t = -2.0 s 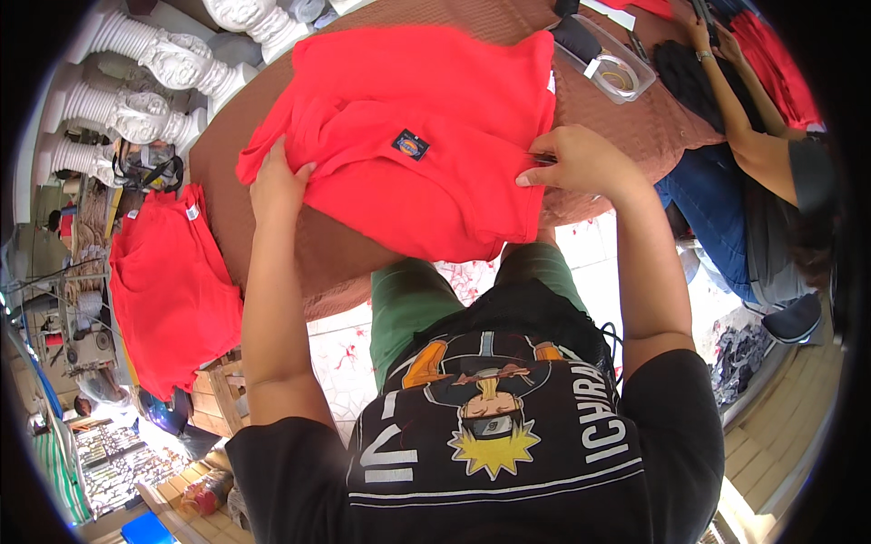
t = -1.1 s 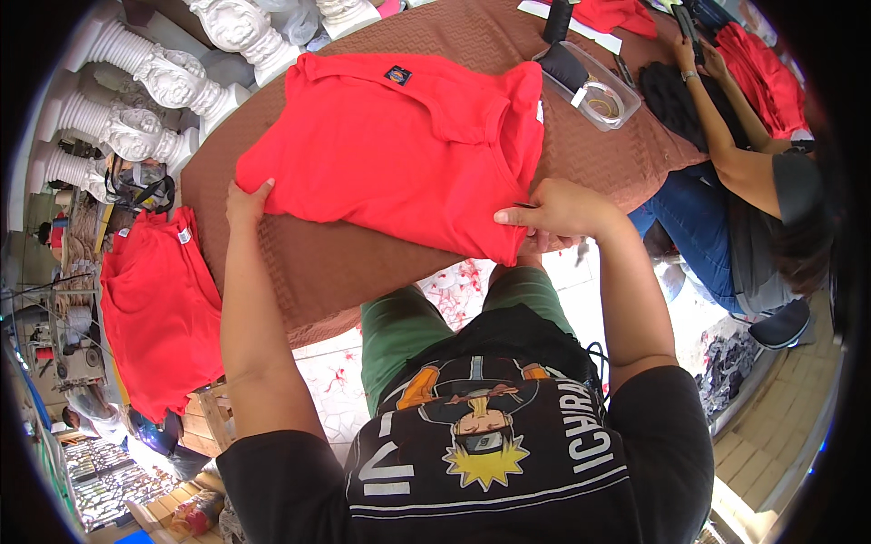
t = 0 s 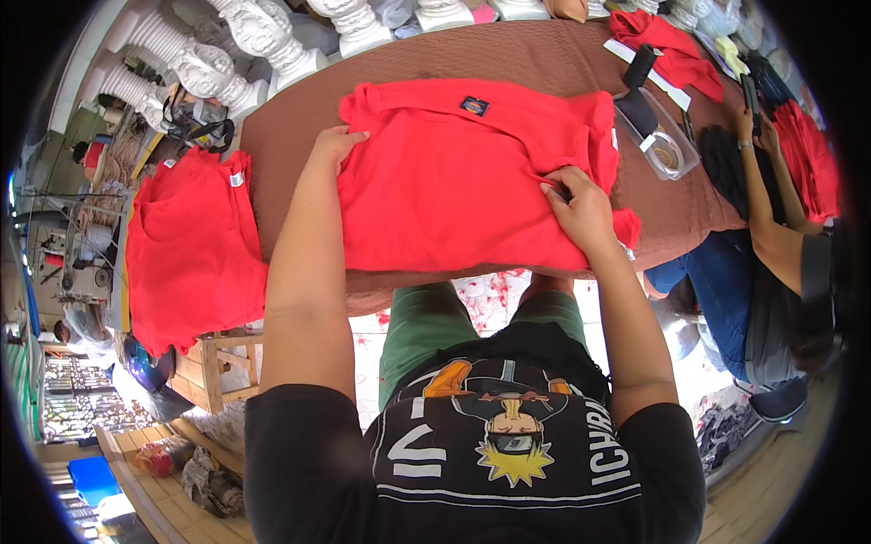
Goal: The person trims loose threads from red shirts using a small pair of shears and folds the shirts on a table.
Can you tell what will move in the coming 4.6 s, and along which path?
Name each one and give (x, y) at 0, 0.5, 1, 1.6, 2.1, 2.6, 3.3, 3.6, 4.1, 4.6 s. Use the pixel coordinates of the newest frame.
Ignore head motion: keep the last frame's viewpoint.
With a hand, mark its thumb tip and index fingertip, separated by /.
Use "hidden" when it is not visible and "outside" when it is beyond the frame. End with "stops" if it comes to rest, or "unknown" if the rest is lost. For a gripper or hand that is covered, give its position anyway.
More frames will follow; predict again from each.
red sleeveless shirt with dark hang tag: (470, 180) (495, 192) (502, 201) (509, 202) (517, 182) (513, 185) (478, 184) (507, 188) (528, 185) (510, 187)
small thread shears: (562, 193) (561, 194) (564, 197) (587, 187) (572, 228) (536, 271) (654, 148) (673, 174) (628, 199) (610, 177)
left hand: (364, 130)/(352, 128) (531, 282)/(545, 267) (550, 155)/(526, 170) (543, 191)/(527, 188) (437, 182)/(464, 180) (428, 193)/(448, 162) (239, 127)/(257, 121) (424, 116)/(411, 87) (506, 141)/(506, 122) (456, 152)/(466, 153)
right hand: (548, 188)/(553, 179) (549, 193)/(559, 186) (551, 197)/(558, 187) (569, 193)/(581, 185) (549, 200)/(549, 212) (503, 274)/(502, 268) (626, 139)/(629, 121) (654, 172)/(656, 157) (603, 200)/(602, 174) (587, 169)/(597, 147)

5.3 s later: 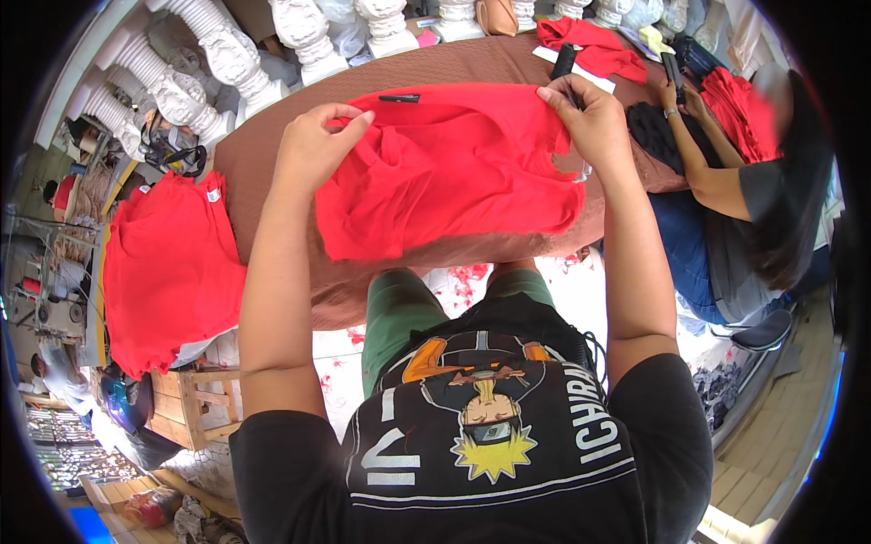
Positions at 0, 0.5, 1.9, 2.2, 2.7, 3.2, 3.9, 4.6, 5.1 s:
red sleeveless shirt with dark hang tag: (449, 166) (430, 151) (472, 174) (454, 182) (462, 194) (464, 189) (426, 169) (471, 180) (475, 184)
small thread shears: (574, 99) (658, 103) (570, 163) (598, 164) (541, 145) (579, 172) (563, 147) (568, 167) (574, 167)
left hand: (346, 125)/(347, 128) (245, 104)/(246, 80) (492, 90)/(489, 77) (463, 217)/(466, 195) (501, 134)/(477, 95) (507, 119)/(481, 98) (498, 188)/(503, 170) (486, 130)/(492, 122) (482, 124)/(480, 116)
right hand: (543, 93)/(554, 93) (619, 77)/(622, 82) (549, 156)/(548, 150) (577, 151)/(575, 152) (518, 140)/(521, 136) (562, 169)/(566, 164) (529, 149)/(538, 137) (539, 161)/(547, 149) (542, 151)/(538, 156)

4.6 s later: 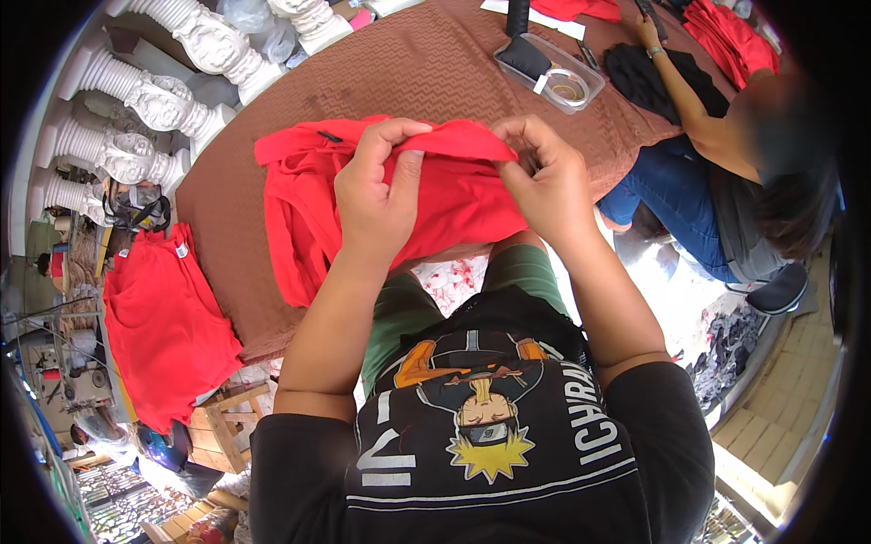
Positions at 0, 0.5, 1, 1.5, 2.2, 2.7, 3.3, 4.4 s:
red sleeveless shirt with dark hang tag: (415, 197) (423, 200) (420, 208) (380, 185) (375, 185) (371, 183) (372, 184) (427, 193)
small thread shears: (532, 160) (540, 159) (520, 208) (534, 182) (545, 183) (535, 173) (518, 176) (517, 135)
left hand: (415, 141)/(420, 128) (409, 134)/(407, 121) (423, 153)/(416, 131) (455, 177)/(442, 137) (466, 188)/(457, 145) (458, 176)/(451, 144) (459, 178)/(454, 148) (431, 118)/(389, 61)
right hand: (494, 158)/(502, 142) (495, 146)/(492, 151) (480, 192)/(492, 186) (489, 176)/(491, 154) (496, 179)/(500, 161) (507, 174)/(523, 151) (500, 184)/(504, 158) (481, 92)/(488, 80)

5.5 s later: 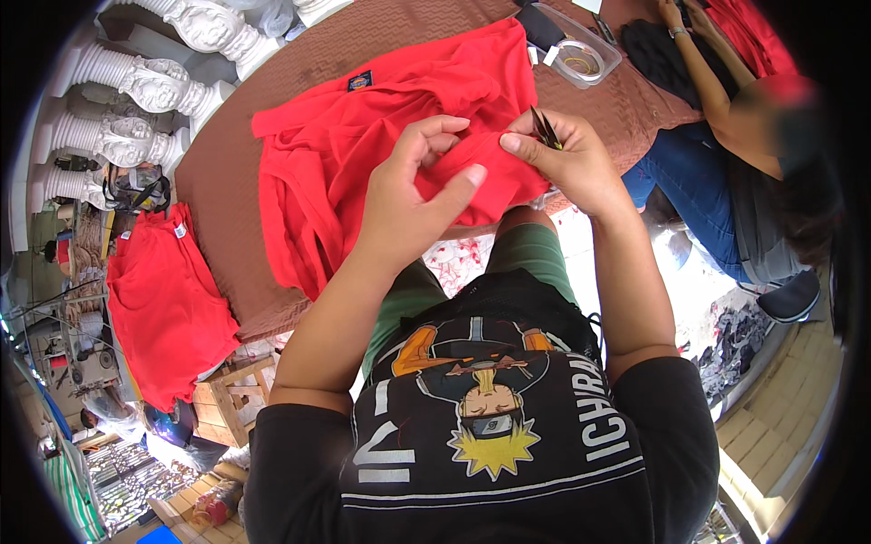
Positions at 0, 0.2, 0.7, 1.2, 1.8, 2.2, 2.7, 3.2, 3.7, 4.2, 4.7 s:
red sleeveless shirt with dark hang tag: (395, 143) (392, 140) (403, 175) (401, 139) (388, 129) (386, 128) (391, 126) (393, 125) stops
small thread shears: (548, 133) (545, 133) (534, 144) (528, 119) (534, 141) (526, 152) (523, 149) (513, 148) (546, 136) (544, 136) (526, 143)
left hand: (483, 176)/(470, 143) (471, 175)/(466, 145) (396, 146)/(418, 150) (429, 143)/(413, 133) (437, 153)/(445, 142) (444, 158)/(454, 140) (453, 161)/(456, 143) (457, 167)/(460, 150) (451, 161)/(450, 142) (458, 159)/(455, 136) (437, 151)/(448, 135)
right hand: (502, 143)/(503, 146) (500, 141)/(502, 147) (490, 156)/(492, 156) (477, 139)/(472, 128) (483, 139)/(483, 117) (486, 155)/(486, 133) (510, 167)/(506, 129) (509, 160)/(500, 129) (510, 142)/(502, 113) (492, 150)/(489, 144) (520, 159)/(503, 121)

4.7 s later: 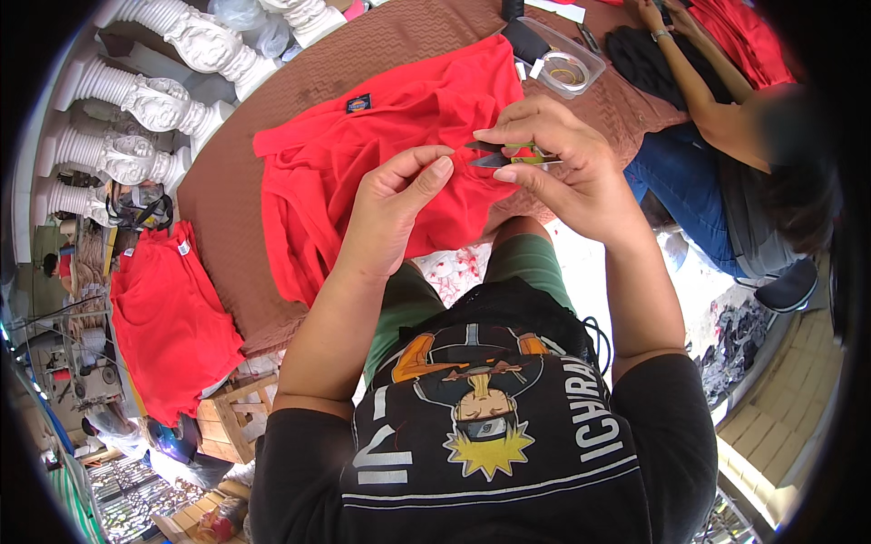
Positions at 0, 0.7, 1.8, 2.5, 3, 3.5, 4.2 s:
red sleeveless shirt with dark hang tag: (392, 143) hidden (390, 143) (389, 140) (391, 142) (394, 142) (379, 157)
small thread shears: (510, 155) (508, 155) (526, 164) (522, 159) (530, 161) (511, 151) (540, 114)
right hand: (506, 171)/(488, 136) (501, 171)/(484, 145) (488, 169)/(492, 142) (484, 167)/(497, 134) (500, 164)/(499, 142) (522, 163)/(503, 138) (533, 129)/(525, 97)

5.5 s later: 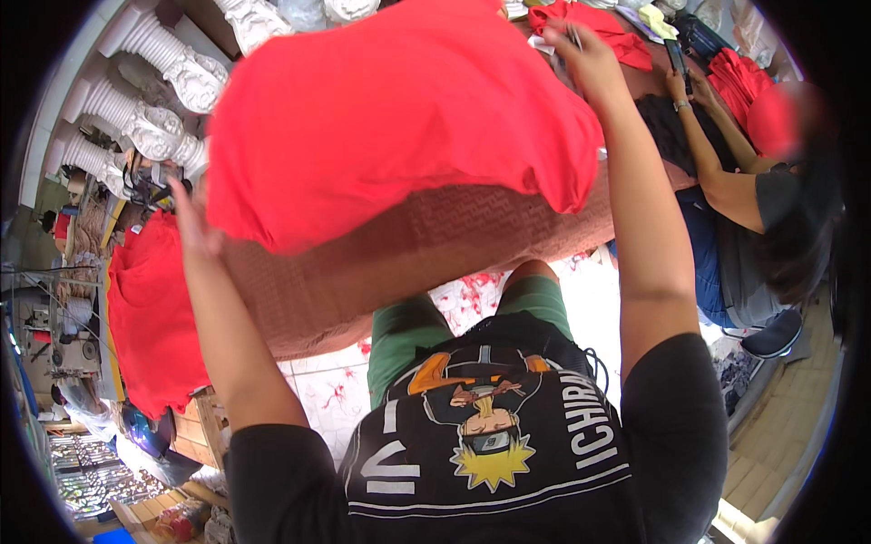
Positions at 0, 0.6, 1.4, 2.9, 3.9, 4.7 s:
red sleeveless shirt with dark hang tag: (401, 122) (382, 89) (382, 175) (380, 198) (403, 203) (450, 186)
small thread shears: (572, 37) (620, 19) (548, 29) (543, 182) (610, 194) (618, 187)
left hand: (172, 180)/(221, 167) (144, 145)/(154, 128) (241, 140)/(237, 134) (424, 197)/(429, 175) (272, 231)/(308, 206) (275, 244)/(325, 184)
right hand: (549, 32)/(547, 39) (586, 9)/(585, 18) (526, 32)/(537, 27) (510, 183)/(514, 173) (630, 123)/(625, 138) (641, 123)/(635, 135)

